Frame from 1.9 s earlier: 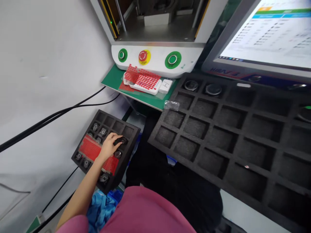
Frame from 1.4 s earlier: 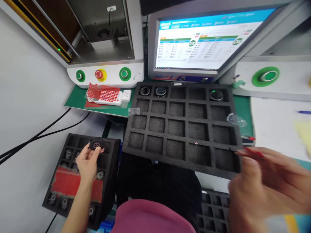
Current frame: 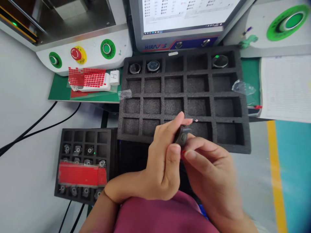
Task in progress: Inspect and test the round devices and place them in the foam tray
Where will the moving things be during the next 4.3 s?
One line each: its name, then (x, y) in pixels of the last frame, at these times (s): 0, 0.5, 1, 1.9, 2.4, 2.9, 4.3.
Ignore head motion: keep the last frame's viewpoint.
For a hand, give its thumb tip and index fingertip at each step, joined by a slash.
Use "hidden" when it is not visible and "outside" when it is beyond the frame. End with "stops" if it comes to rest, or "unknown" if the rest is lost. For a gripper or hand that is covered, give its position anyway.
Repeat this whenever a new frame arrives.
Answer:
round black smartwatch body: (182, 137) (184, 137) (184, 136) (187, 124) (184, 136) (190, 144) (181, 145)
left hand: (177, 148)/(192, 113) (184, 147)/(189, 107) (182, 150)/(184, 110) (175, 123)/(183, 104) (193, 140)/(201, 136) (190, 151)/(198, 144) (180, 152)/(186, 142)
right hand: (183, 148)/(187, 156) (184, 146)/(187, 160) (183, 141)/(189, 161) (192, 138)/(205, 141) (198, 133)/(190, 123) (189, 144)/(184, 140) (178, 146)/(172, 142)

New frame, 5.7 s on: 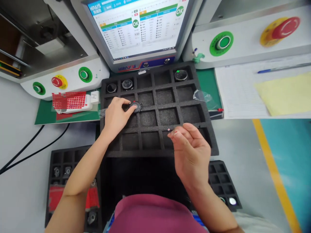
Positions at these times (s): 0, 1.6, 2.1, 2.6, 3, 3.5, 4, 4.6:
round black smartwatch body: (135, 106) (132, 113) stops
round black smartwatch body: (81, 171) (81, 171) (84, 174) (83, 167) (127, 157) (132, 157) (130, 155) (128, 156)
left hand: (134, 108)/(131, 105) (115, 165)/(116, 165) (85, 179)/(84, 173) (86, 165)/(87, 163) (118, 160)/(139, 145) (125, 166)/(141, 140) (129, 164)/(135, 143) (126, 165)/(133, 147)

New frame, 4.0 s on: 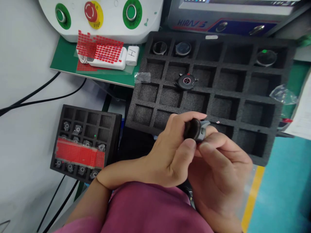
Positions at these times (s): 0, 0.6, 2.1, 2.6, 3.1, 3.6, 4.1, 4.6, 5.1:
left hand: (197, 140)/(204, 118) (202, 141)/(211, 121) (192, 126)/(204, 164) (199, 150)/(212, 142) (193, 144)/(208, 139) (199, 213)/(223, 190) unknown
right hand: (193, 141)/(200, 153) (193, 139)/(198, 155) (209, 141)/(190, 134) (198, 140)/(194, 137) (198, 139)/(196, 137) unknown

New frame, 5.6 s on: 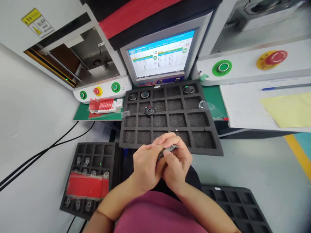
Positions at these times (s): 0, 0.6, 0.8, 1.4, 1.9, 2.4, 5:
round black smartwatch body: (150, 111) (150, 111) (150, 111) (151, 110) (145, 100) (150, 99) (147, 94)
round black smartwatch body: (168, 151) (123, 158) (126, 145) (167, 96) (165, 96) (165, 97) (162, 92)
round black smartwatch body: (97, 62) (97, 62) (97, 62) (97, 62) (97, 62) (97, 62) (126, 103)
round black smartwatch body: (262, 5) (262, 5) (262, 5) hidden hidden hidden (209, 69)
left hand: (167, 155)/(169, 149) (129, 154)/(147, 132) (131, 142)/(154, 131) (150, 116)/(153, 109) (147, 100)/(145, 97) (151, 99)/(148, 98) (122, 98)/(124, 93)
right hand: (163, 151)/(163, 152) (137, 168)/(136, 140) (133, 157)/(129, 135) (170, 101)/(168, 95) (167, 102)/(164, 97) (165, 102)/(163, 99) (211, 77)/(212, 67)

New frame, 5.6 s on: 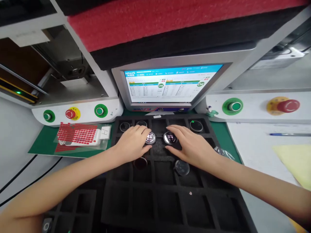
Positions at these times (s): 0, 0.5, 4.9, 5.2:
round black smartwatch body: (150, 137) (152, 152) hidden (67, 76)
round black smartwatch body: (170, 137) (195, 139) hidden hidden
left hand: (149, 145)/(149, 133) (149, 157)/(162, 136) unknown
right hand: (169, 142)/(165, 130) (201, 138)/(180, 123) unknown

